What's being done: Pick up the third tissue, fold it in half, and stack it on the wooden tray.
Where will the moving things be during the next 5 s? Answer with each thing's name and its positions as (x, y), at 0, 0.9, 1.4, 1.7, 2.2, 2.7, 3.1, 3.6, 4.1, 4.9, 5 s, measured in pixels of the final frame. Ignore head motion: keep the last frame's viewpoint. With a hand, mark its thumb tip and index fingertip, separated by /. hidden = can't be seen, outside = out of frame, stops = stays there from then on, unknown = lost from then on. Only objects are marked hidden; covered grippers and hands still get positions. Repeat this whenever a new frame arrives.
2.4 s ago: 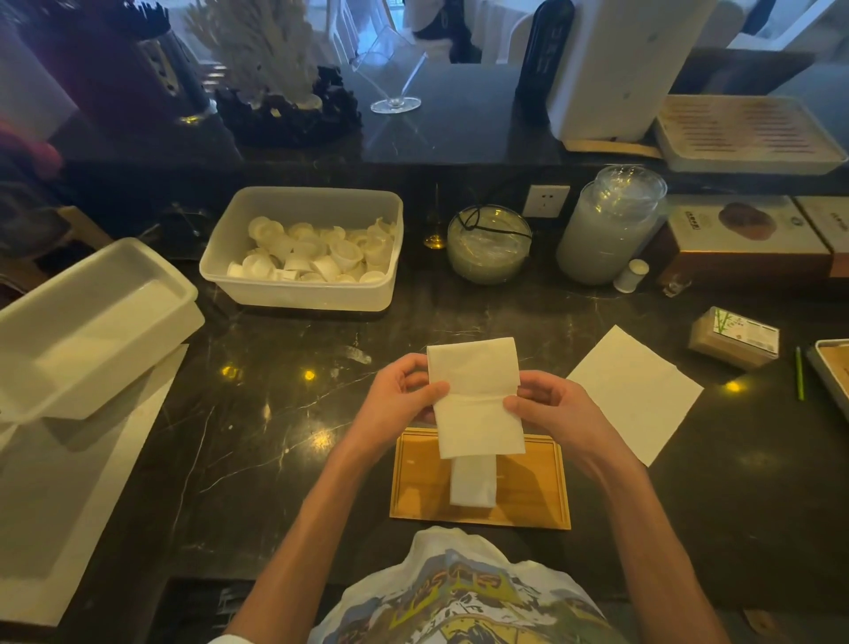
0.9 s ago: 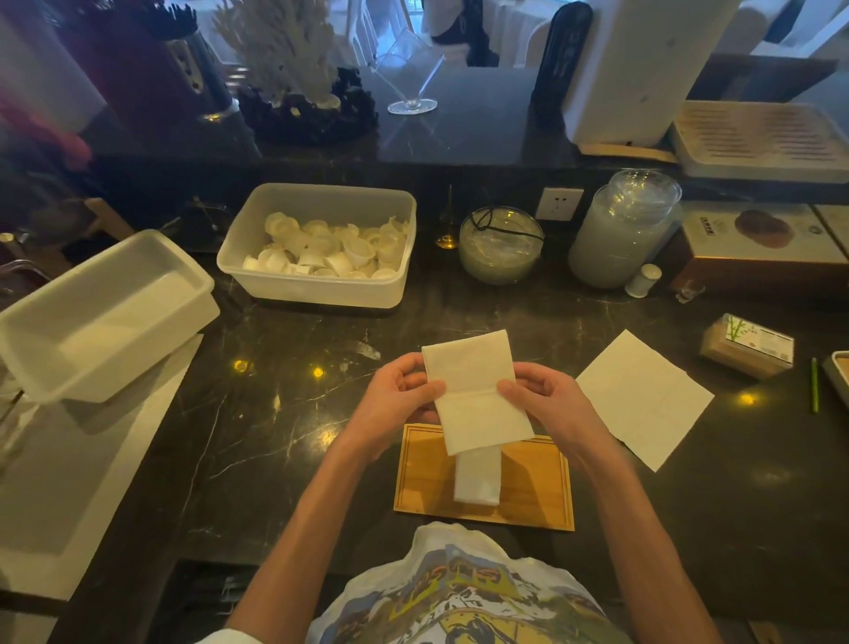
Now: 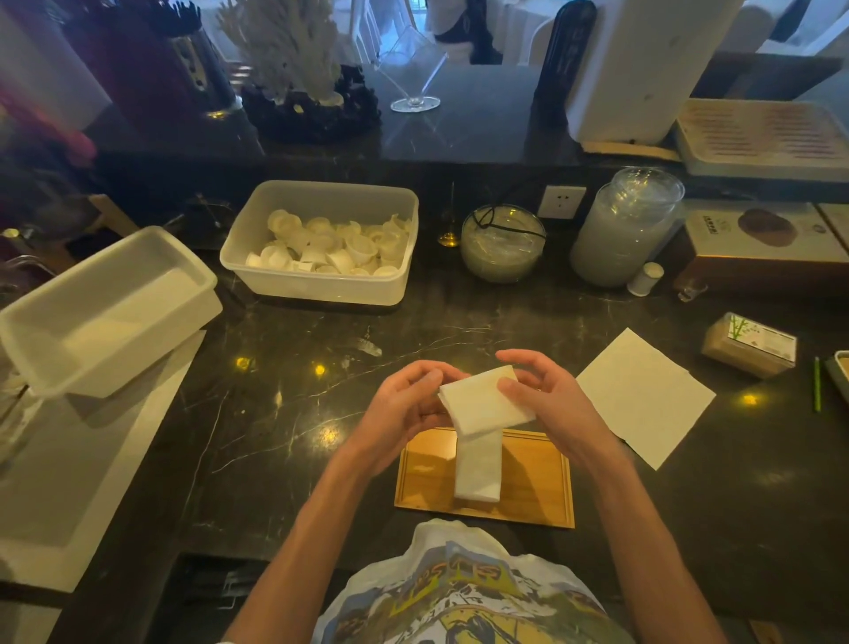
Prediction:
white paper tissue: (486, 401) (471, 402) (485, 445) (483, 461) (487, 472) (478, 459) stops
left hand: (443, 369)/(462, 372) (463, 418)/(458, 403) (477, 425)/(482, 419) (467, 429)/(482, 439) (469, 462)/(466, 450) (466, 454)/(461, 443) (466, 449)/(461, 438) (465, 448)/(461, 433) (469, 459)/(461, 416) (463, 476)/(462, 434) (461, 462)/(458, 424)
right hand: (496, 377)/(498, 351) (495, 411)/(493, 389) (513, 440)/(510, 414) (508, 452)/(497, 452) (507, 477)/(508, 466) (496, 473)/(501, 448) (502, 473)/(504, 446) (494, 459)/(512, 441) (494, 466)/(510, 432) (494, 481)/(495, 443) (505, 471)/(506, 438)

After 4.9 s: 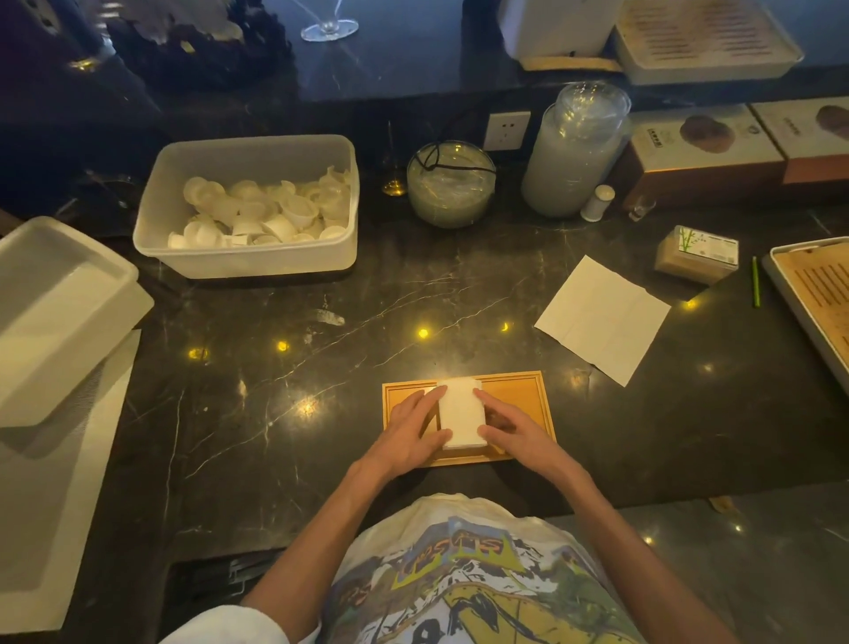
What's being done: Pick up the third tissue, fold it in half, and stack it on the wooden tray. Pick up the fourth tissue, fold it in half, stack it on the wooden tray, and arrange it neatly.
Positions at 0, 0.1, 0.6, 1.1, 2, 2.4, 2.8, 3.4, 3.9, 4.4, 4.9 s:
white paper tissue: (604, 319) (604, 319) (604, 319) (606, 314) (504, 348) (448, 397) (438, 364) (451, 375) (445, 376) (457, 361) (429, 360)
left hand: (450, 430)/(442, 388) (445, 417)/(436, 379) (530, 341)/(527, 340) (608, 363)/(606, 339) (491, 346)/(497, 345) (420, 374)/(438, 356) (348, 309)/(409, 323) (394, 352)/(404, 341) (377, 364)/(390, 379) (398, 355)/(409, 328) (413, 327)/(417, 315)
right hand: (480, 428)/(476, 391) (489, 416)/(486, 384) (623, 368)/(625, 375) (636, 359)/(631, 360) (559, 345)/(563, 304) (491, 362)/(500, 295) (476, 336)/(471, 332) (498, 338)/(487, 335) (499, 344)/(490, 348) (473, 333)/(455, 318) (461, 313)/(448, 318)

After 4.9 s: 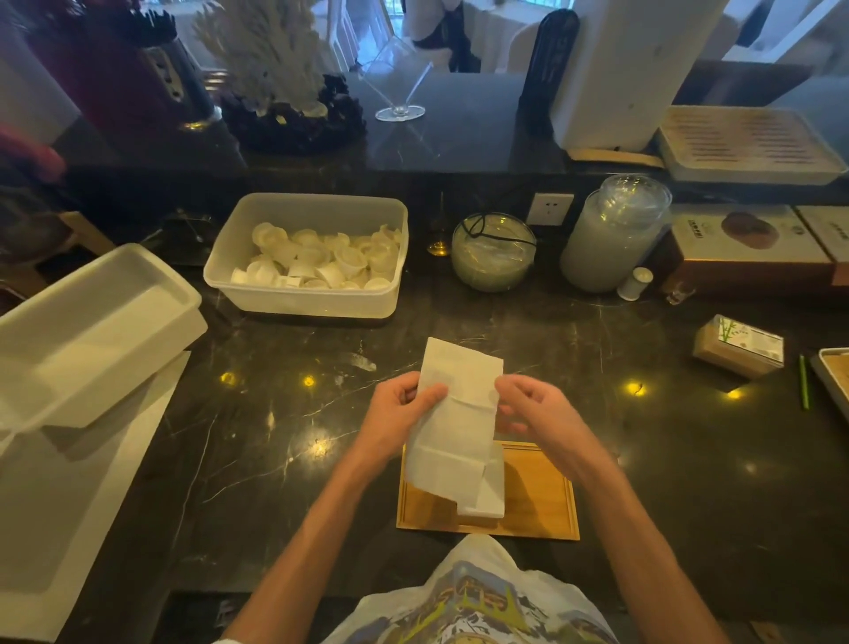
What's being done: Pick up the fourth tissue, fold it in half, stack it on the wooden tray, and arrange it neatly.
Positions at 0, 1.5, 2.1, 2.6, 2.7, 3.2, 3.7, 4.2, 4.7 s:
white paper tissue: (455, 420) (473, 430) (485, 423) (474, 412) (474, 409) (480, 426) (473, 414) (470, 441) (481, 478)
left hand: (444, 385)/(449, 374) (429, 394)/(451, 395) (453, 396)/(452, 379) (444, 398)/(438, 372) (445, 401)/(440, 371) (452, 400)/(461, 395) (466, 423)/(458, 410) (457, 459)/(460, 454) (457, 477)/(456, 483)
right hand: (492, 378)/(479, 381) (496, 384)/(493, 368) (512, 368)/(504, 360) (487, 400)/(486, 382) (489, 399)/(486, 380) (500, 403)/(489, 406) (487, 415)/(505, 375) (490, 463)/(489, 440) (504, 499)/(506, 478)

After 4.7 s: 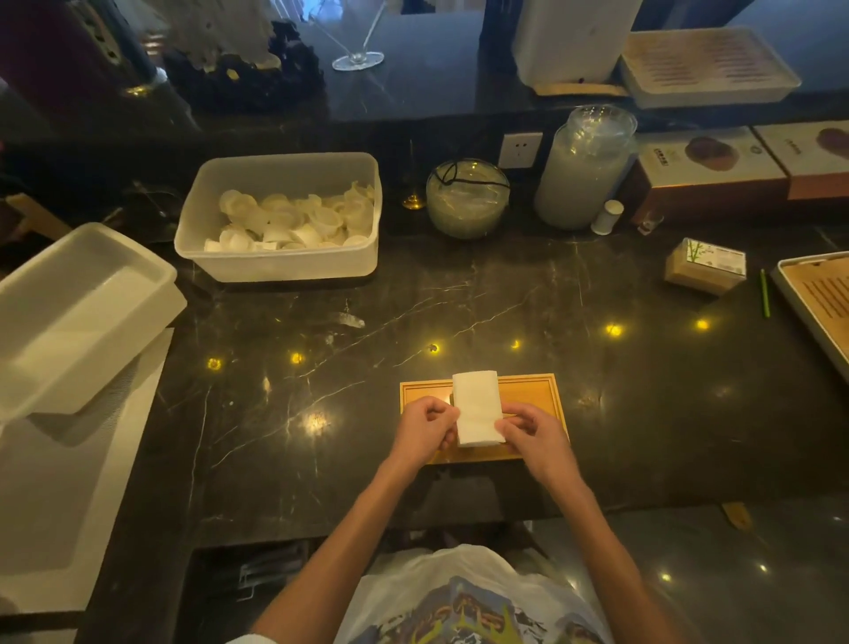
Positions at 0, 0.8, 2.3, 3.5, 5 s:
left hand: (455, 409)/(455, 415) (461, 399)/(444, 389) (467, 414)/(439, 391) (439, 399)/(434, 390) (415, 419)/(417, 418)
right hand: (500, 423)/(501, 406) (511, 399)/(511, 390) (516, 390)/(513, 389) (529, 389)/(514, 392) (556, 405)/(543, 398)

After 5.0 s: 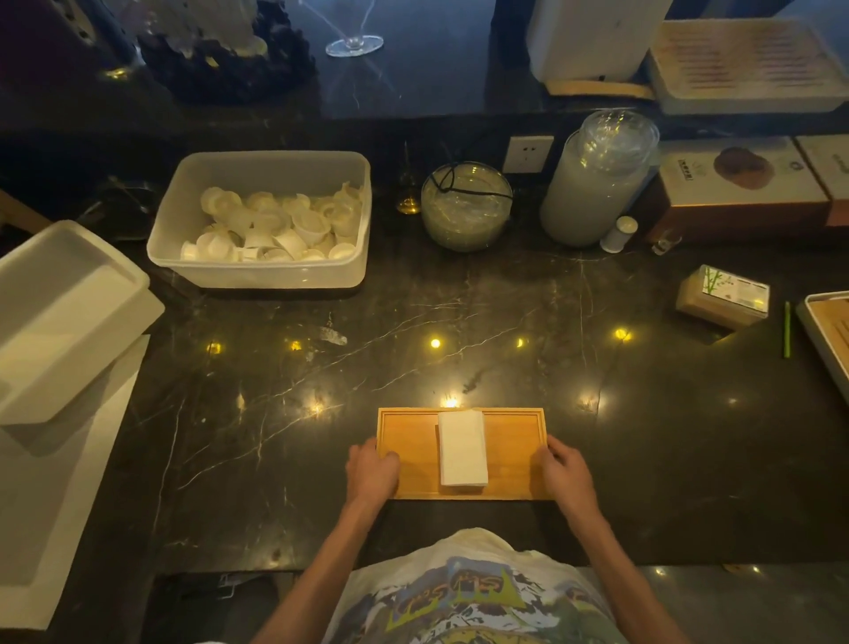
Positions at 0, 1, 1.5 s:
white paper tissue: (463, 447) (460, 317) (459, 313)
rectangular wooden tray: (463, 454) (461, 323) (461, 321)
left hand: (390, 453)/(393, 450) (403, 334)/(397, 322) (430, 389)/(421, 348)
right hand: (542, 448)/(529, 438) (525, 325)/(517, 311) (493, 382)/(508, 351)

